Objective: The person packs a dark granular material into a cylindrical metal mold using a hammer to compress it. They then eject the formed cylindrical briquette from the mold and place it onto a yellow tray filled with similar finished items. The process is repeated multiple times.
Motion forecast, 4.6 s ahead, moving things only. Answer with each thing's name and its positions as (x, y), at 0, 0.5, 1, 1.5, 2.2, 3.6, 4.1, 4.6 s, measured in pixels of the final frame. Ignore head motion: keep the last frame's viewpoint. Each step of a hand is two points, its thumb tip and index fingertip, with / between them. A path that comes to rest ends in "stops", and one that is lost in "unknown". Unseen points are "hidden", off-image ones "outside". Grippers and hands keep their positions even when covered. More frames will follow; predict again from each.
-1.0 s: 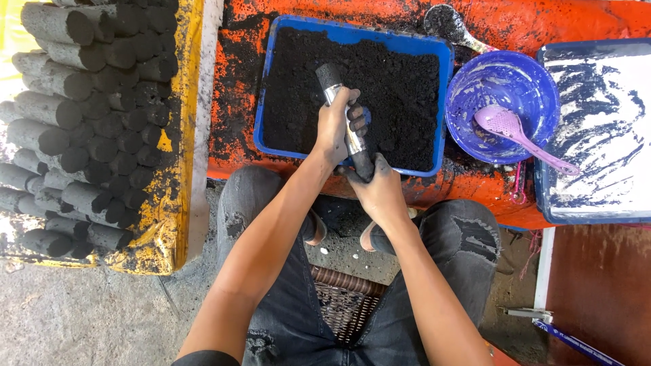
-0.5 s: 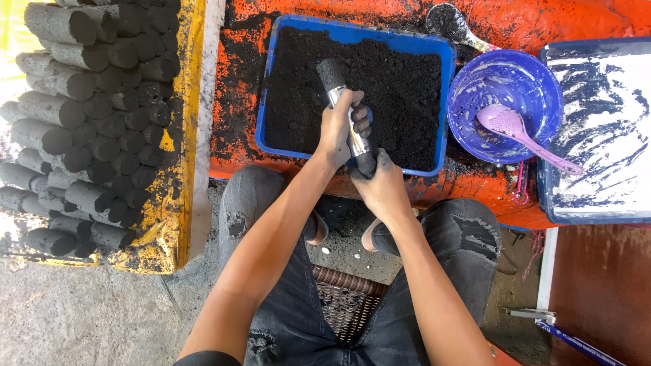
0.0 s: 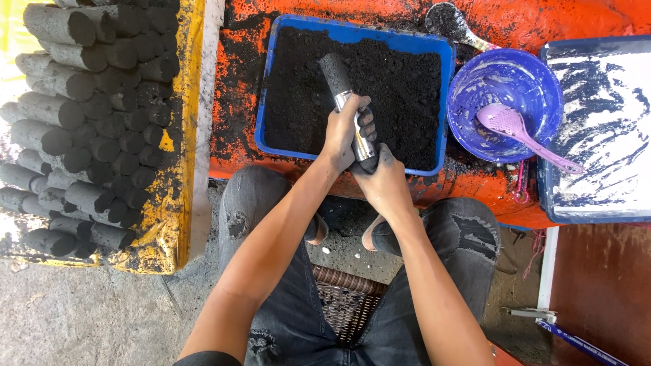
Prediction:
cylindrical metal mold with black plunger: (358, 132) (363, 129) (358, 125) (348, 136) (346, 137) (345, 138) (362, 129) (404, 77)
dark cylindrical briquette: (335, 74) (343, 70) (339, 72) (326, 81) (325, 83) (322, 83) (315, 84) (325, 88)
left hand: (370, 100)/(360, 108) (383, 96)/(376, 106) (305, 53)/(349, 63) (316, 44)/(330, 60) (320, 46)/(328, 63) (317, 44)/(323, 63) (297, 45)/(313, 62) (315, 52)/(324, 67)
right hand: (355, 165)/(366, 160) (355, 159)/(367, 142) (354, 152)/(364, 138) (345, 161)/(359, 146) (344, 163)/(367, 145) (345, 167)/(367, 149) (359, 157)/(384, 142) (378, 106)/(389, 85)

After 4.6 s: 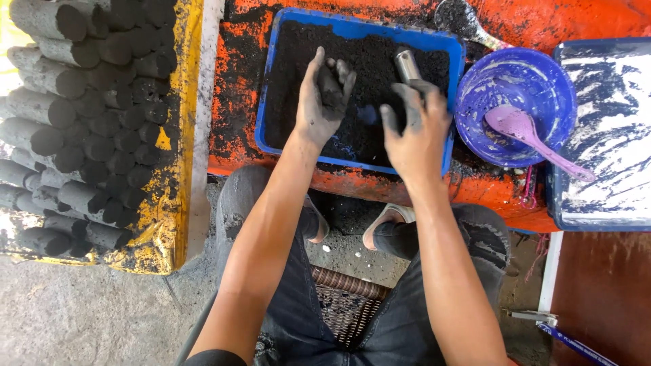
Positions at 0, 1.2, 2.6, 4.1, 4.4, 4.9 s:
dark cylindrical briquette: (330, 88) (332, 101) (346, 98) (352, 87) hidden hidden
left hand: (320, 50)/(328, 66) (320, 53)/(327, 76) (346, 63)/(355, 74) (372, 81)/(355, 73) (359, 88)/(359, 98) (359, 93)/(362, 88)
right hand: (384, 109)/(397, 87) (364, 113)/(364, 92) (369, 131)/(335, 109) (408, 101)/(407, 83) stops

